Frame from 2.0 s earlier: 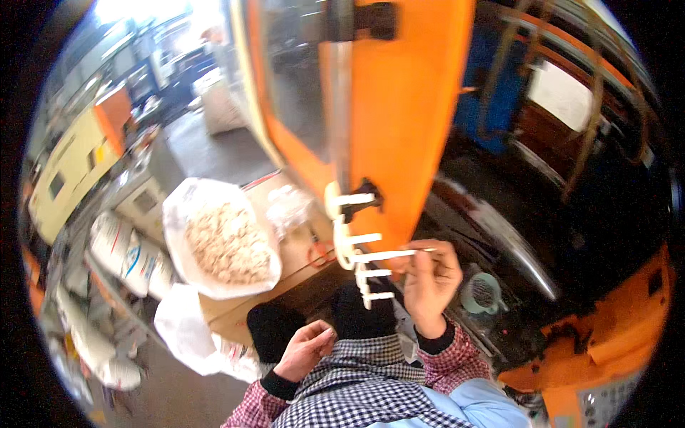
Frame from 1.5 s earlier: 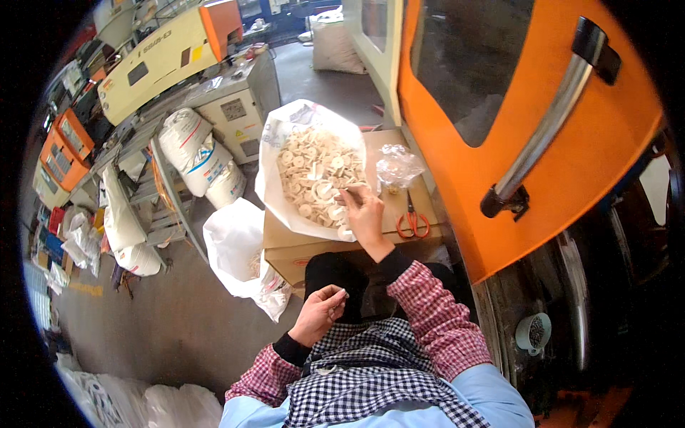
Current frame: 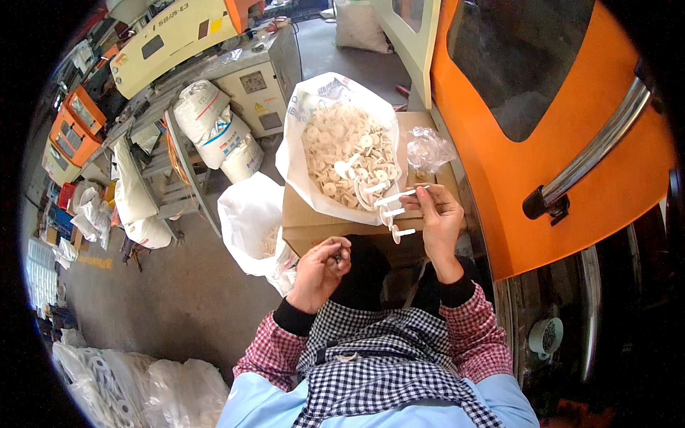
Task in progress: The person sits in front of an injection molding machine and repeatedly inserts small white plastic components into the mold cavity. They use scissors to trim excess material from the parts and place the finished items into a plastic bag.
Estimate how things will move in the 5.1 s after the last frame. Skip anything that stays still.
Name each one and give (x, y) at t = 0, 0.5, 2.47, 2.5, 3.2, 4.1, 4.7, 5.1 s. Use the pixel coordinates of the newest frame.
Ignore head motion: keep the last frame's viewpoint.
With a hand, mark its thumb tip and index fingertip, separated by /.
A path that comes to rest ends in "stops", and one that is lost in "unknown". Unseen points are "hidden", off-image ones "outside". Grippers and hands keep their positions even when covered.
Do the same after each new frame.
white plastic runner with molded discs: (379, 202) (374, 228) (380, 236) (381, 232) hidden hidden hidden hidden
handful of small metal pins: (338, 256) hidden hidden hidden hidden (545, 295) hidden hidden
left hand: (336, 240)/(347, 246) (350, 212)/(348, 213) (374, 236)/(375, 229) (371, 231)/(374, 228) (413, 238)/(422, 233) (553, 276)/(557, 284) (555, 288)/(560, 288) (541, 292)/(541, 299)
right hand: (421, 189)/(416, 190) (419, 221)/(418, 215) (393, 225)/(393, 217) (390, 223)/(389, 215) (496, 280)/(496, 276) (553, 304)/(557, 297) (628, 243)/(627, 243) (632, 200)/(631, 204)

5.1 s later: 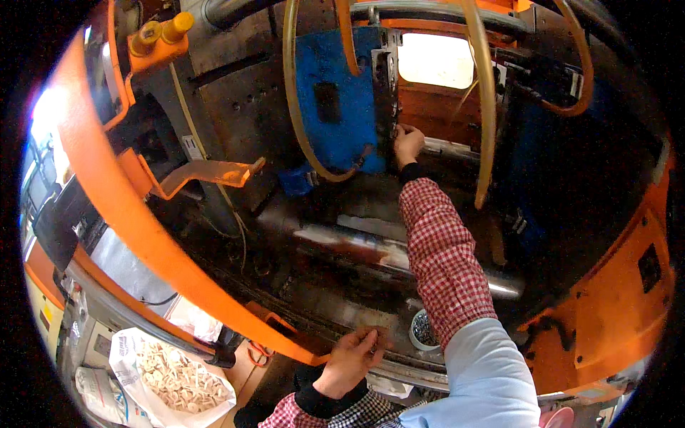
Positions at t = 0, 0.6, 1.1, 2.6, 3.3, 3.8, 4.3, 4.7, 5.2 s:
left hand: (372, 334)/(383, 333) (379, 331)/(391, 334) (375, 308)/(387, 310) (379, 337)/(377, 335) (372, 330)/(379, 335) (384, 344)/(381, 337) (380, 344)/(379, 333) (344, 309)/(358, 315) (355, 325)/(363, 315)
right hand: (399, 127)/(403, 130) (402, 127)/(403, 125) (399, 145)/(399, 139) (409, 116)/(416, 113) (407, 104)/(422, 87) (410, 106)/(421, 89) (410, 113)/(418, 102) (353, 304)/(351, 293) (380, 208)/(378, 207)

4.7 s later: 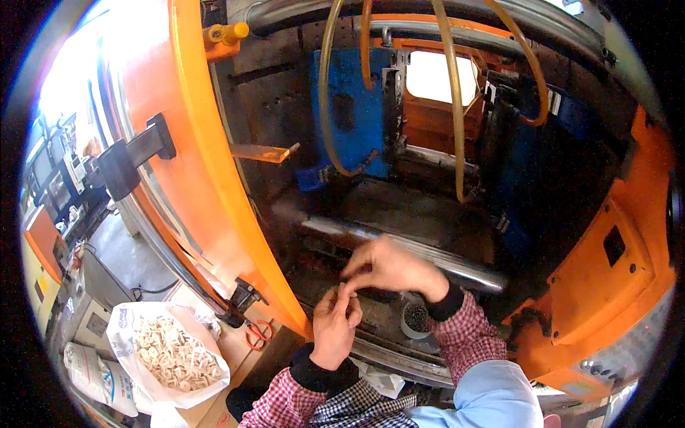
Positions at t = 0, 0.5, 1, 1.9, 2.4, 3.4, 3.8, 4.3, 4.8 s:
orange sliding machine door: (187, 177) (187, 177) (187, 177) (187, 177) (187, 177) (187, 177) (187, 177) (185, 183) (179, 211)
left hand: (342, 287)/(354, 295) (352, 302)/(359, 295) (357, 325)/(366, 324) (366, 318)/(377, 318) (347, 295)/(363, 304) (220, 285)/(213, 282) (221, 289)/(213, 288) (224, 291)/(216, 292) (241, 287)/(226, 278)
right hand: (351, 281)/(350, 273) (378, 202)/(376, 202) (398, 99)/(402, 100) (408, 113)/(409, 106) (361, 309)/(359, 298) (405, 88)/(409, 89) (403, 82)/(405, 83) (398, 95)/(399, 85) (366, 210)/(356, 200)

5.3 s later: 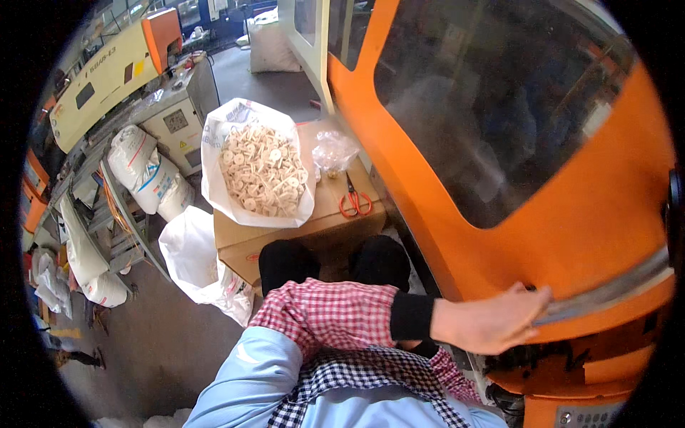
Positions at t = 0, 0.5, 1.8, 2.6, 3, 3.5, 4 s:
white plastic runner with molded discs: hidden hidden (274, 182) (252, 238) (214, 210) (228, 204) (232, 192)
orange sliding machine door: (498, 160) (541, 241) (477, 168) stops
left hand: (533, 334)/(535, 316) (547, 427)/(562, 409) (252, 228)/(253, 226) (240, 240)/(239, 240) (212, 229)/(208, 215) (234, 214)/(239, 212) (233, 203)/(239, 208)
right hand: (376, 305)/(372, 294) (376, 308)/(372, 299) (278, 173)/(277, 178) (280, 210)/(281, 206) (278, 161)/(278, 171) (262, 220)/(256, 212) (258, 199)/(257, 193)

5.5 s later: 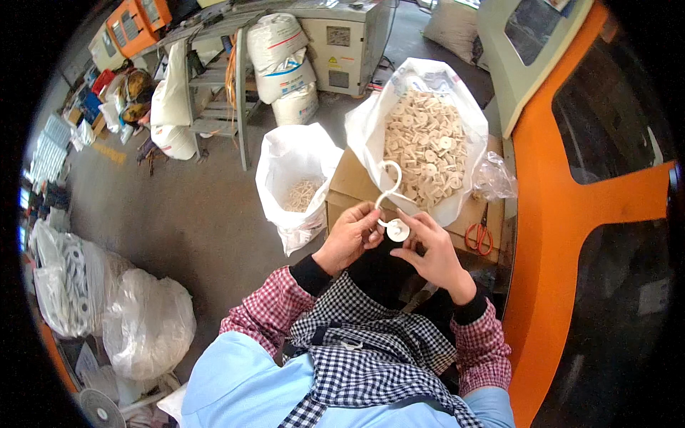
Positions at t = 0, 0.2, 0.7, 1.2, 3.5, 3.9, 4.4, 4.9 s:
white plastic runner with molded discs: (389, 193) (396, 206) (369, 202) (362, 189) hidden hidden hidden hidden
clear plastic bag with food: (493, 178) (493, 178) (493, 178) (493, 178) (484, 173) (481, 187) (487, 196) (512, 211)
left hand: (379, 211)/(385, 217) (384, 222)/(394, 226) (342, 216)/(348, 198) (357, 189)/(359, 190) (433, 237)/(438, 229) (461, 208)/(456, 213) (467, 198)/(459, 193) (478, 210)/(481, 204)
right hand: (399, 247)/(397, 218) (404, 245)/(400, 227) (366, 182)/(360, 194) (378, 197)/(372, 216) (478, 180)/(482, 182) (477, 197)/(486, 193) (481, 205)/(489, 200) (488, 229)/(503, 222)

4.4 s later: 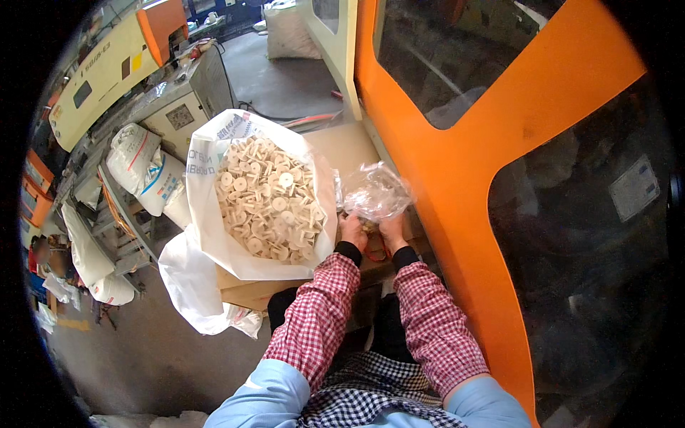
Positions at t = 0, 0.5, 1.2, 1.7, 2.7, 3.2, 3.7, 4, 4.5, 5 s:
orange sliding machine door: (573, 246) (573, 246) (573, 246) (573, 246) (573, 246) (573, 246) (573, 246) (587, 325) (562, 229) (501, 115)
clear plastic bag with food: (372, 196) (392, 208) (328, 377) (330, 405) outside outside hidden hidden hidden hidden
left hand: (358, 206)/(351, 204) (363, 222)/(366, 211) (322, 338)/(337, 315) (323, 371)/(321, 347) outside outside unknown
right hand: (375, 205)/(383, 194) (383, 236)/(399, 217) (394, 327)/(391, 299) (359, 370)/(364, 337) outside outside unknown

